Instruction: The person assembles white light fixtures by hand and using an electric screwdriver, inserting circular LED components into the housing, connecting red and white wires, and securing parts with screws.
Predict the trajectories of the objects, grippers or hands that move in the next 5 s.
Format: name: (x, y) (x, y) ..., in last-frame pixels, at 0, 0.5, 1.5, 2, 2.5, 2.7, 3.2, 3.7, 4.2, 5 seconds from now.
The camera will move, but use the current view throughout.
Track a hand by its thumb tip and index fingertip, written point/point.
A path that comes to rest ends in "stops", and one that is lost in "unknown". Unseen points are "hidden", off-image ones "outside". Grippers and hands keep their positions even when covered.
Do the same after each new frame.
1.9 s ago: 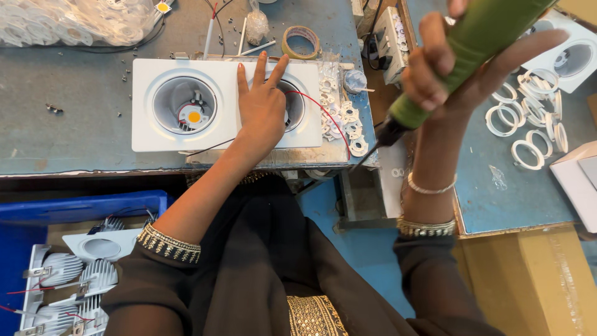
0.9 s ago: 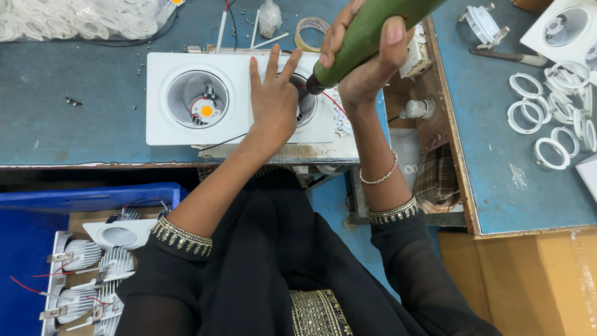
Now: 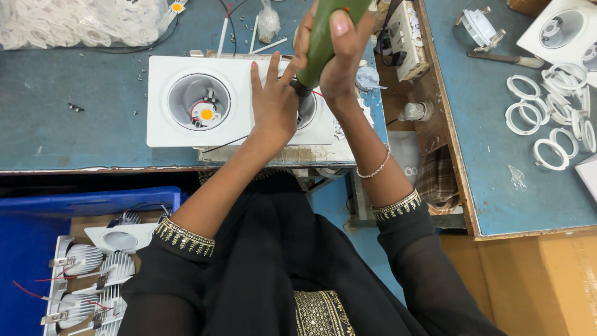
green electric screwdriver: (326, 35) (357, 25) (433, 19) (452, 110) outside stops
white double-socket light fixture: (241, 101) (242, 95) (256, 94) (250, 98) (250, 98) (250, 98) (240, 105) (244, 111) (241, 111) (239, 110)
left hand: (287, 106)/(289, 103) (293, 101)/(299, 92) (200, 92)/(188, 69) (135, 122)/(137, 121) (155, 120)/(154, 118) (135, 110)/(134, 109) (239, 103)/(234, 103) (245, 116)/(235, 116) (245, 116)/(236, 117) (262, 140)/(260, 136)
right hand: (338, 19)/(314, 18) (406, 3)/(348, 13) outside (507, 65)/(484, 76) (468, 78)/(486, 61) (304, 130)/(303, 109) (283, 138)/(281, 132) (284, 121)/(270, 107) (284, 123)/(269, 112) (297, 125)/(289, 123)

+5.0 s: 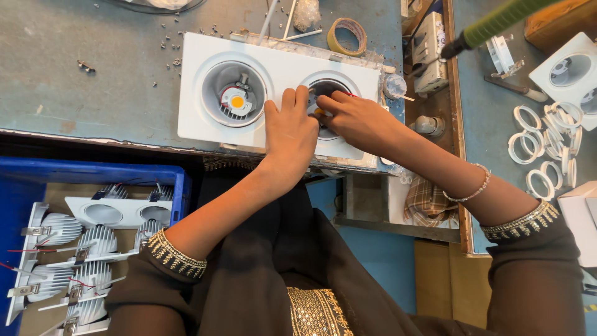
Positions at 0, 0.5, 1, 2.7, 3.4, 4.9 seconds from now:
green electric screwdriver: (499, 21) (499, 21) (499, 21) (488, 36) (569, 138) (529, 50)
white double-socket light fixture: (278, 97) (279, 97) (279, 99) (294, 106) (294, 106) (294, 98)
left hand: (302, 133)/(300, 129) (301, 134)/(299, 130) (300, 136)/(297, 130) (313, 98)/(305, 100) (316, 103)/(316, 85) (313, 118)/(339, 90)
right hand: (341, 125)/(333, 121) (337, 126)/(330, 121) (336, 126)/(330, 117) (529, 6)/(525, 8) outside (581, 74)/(479, 32)

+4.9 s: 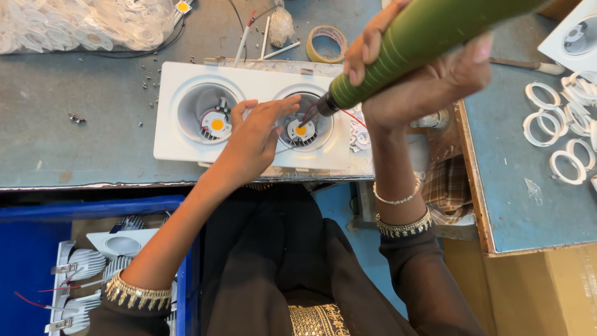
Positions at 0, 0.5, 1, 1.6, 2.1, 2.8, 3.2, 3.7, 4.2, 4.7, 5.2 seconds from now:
green electric screwdriver: (415, 39) (415, 44) (432, 89) (438, 111) (465, 145) (478, 149) (490, 141) (497, 187) (482, 228) (477, 226) (481, 209)
left hand: (279, 132)/(297, 101) (275, 132)/(292, 116) (261, 118)/(266, 109) (137, 98)/(132, 97) outside outside outside (273, 187)/(279, 187) (271, 215)/(277, 212) (271, 210)/(277, 207) (283, 218)/(284, 210)
right hand: (502, 49)/(399, 24) (498, 64)/(406, 37) (496, 61)/(465, 82) (511, 72)/(474, 93) (572, 147)/(460, 132) (535, 140)/(443, 134) (527, 160)/(437, 143) (583, 234)/(455, 180) (579, 277)/(440, 198) (564, 263)/(428, 196) (559, 249)/(432, 188)

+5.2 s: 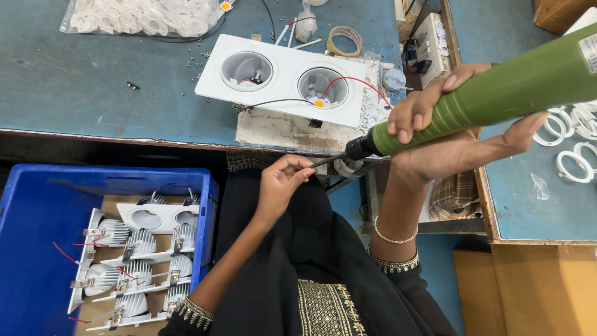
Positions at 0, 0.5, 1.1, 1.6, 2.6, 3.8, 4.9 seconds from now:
green electric screwdriver: (485, 98) (506, 31) (450, 31) (415, 40) (385, 38) (420, 31) (440, 63)
white double-socket light fixture: (283, 80) (283, 80) (284, 91) (287, 95) (284, 94) (283, 92) (286, 85)
left hand: (309, 170)/(311, 165) (308, 85)/(307, 66) (317, 74)/(314, 57) (319, 75)/(314, 56) (318, 75)/(314, 53) (316, 74)/(313, 57) (319, 80)/(310, 51)
right hand: (551, 128)/(446, 100) (595, 57)/(490, 7) (483, 31)/(412, 14) (426, 34)/(376, 23) (377, 36)/(343, 28) (442, 27)/(393, 10) (507, 11)/(471, 35)

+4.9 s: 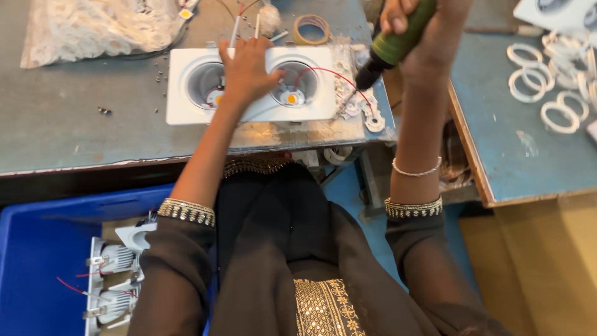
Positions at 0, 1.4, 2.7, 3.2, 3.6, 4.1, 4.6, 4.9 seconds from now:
green electric screwdriver: (399, 35) hidden (408, 12) stops
white double-socket light fixture: (252, 85) (233, 77) (245, 85) (248, 82) (238, 88) (253, 75) stops
red wire: (343, 77) (328, 63) hidden hidden hidden hidden hidden hidden
left hand: (283, 74)/(269, 46) (261, 67)/(257, 53) (252, 41)/(244, 41) (253, 41)/(247, 42) (256, 37)/(251, 40) (254, 38)/(251, 43) (255, 40)/(255, 46) (257, 39)/(257, 46)
right hand: outside/(415, 4) (351, 72)/(343, 59) (272, 82)/(276, 79) (279, 73)/(280, 73) (272, 83)/(268, 83) (268, 75)/(265, 74) (267, 74)/(262, 73) (263, 69)/(263, 67)

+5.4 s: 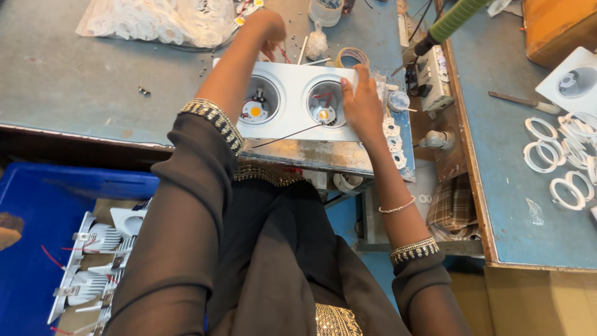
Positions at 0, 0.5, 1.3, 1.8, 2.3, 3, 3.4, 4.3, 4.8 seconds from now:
black wire: (287, 136) (287, 136) (350, 107) (343, 126) (339, 127) (330, 124) (328, 124) hidden hidden
right hand: (344, 80)/(356, 68) (338, 84)/(351, 69) (360, 80)/(353, 90) (349, 102)/(349, 115) (340, 101)/(346, 112) (330, 107)/(334, 116) (332, 114)/(330, 113) (318, 100)/(321, 98) (315, 98)/(318, 97)

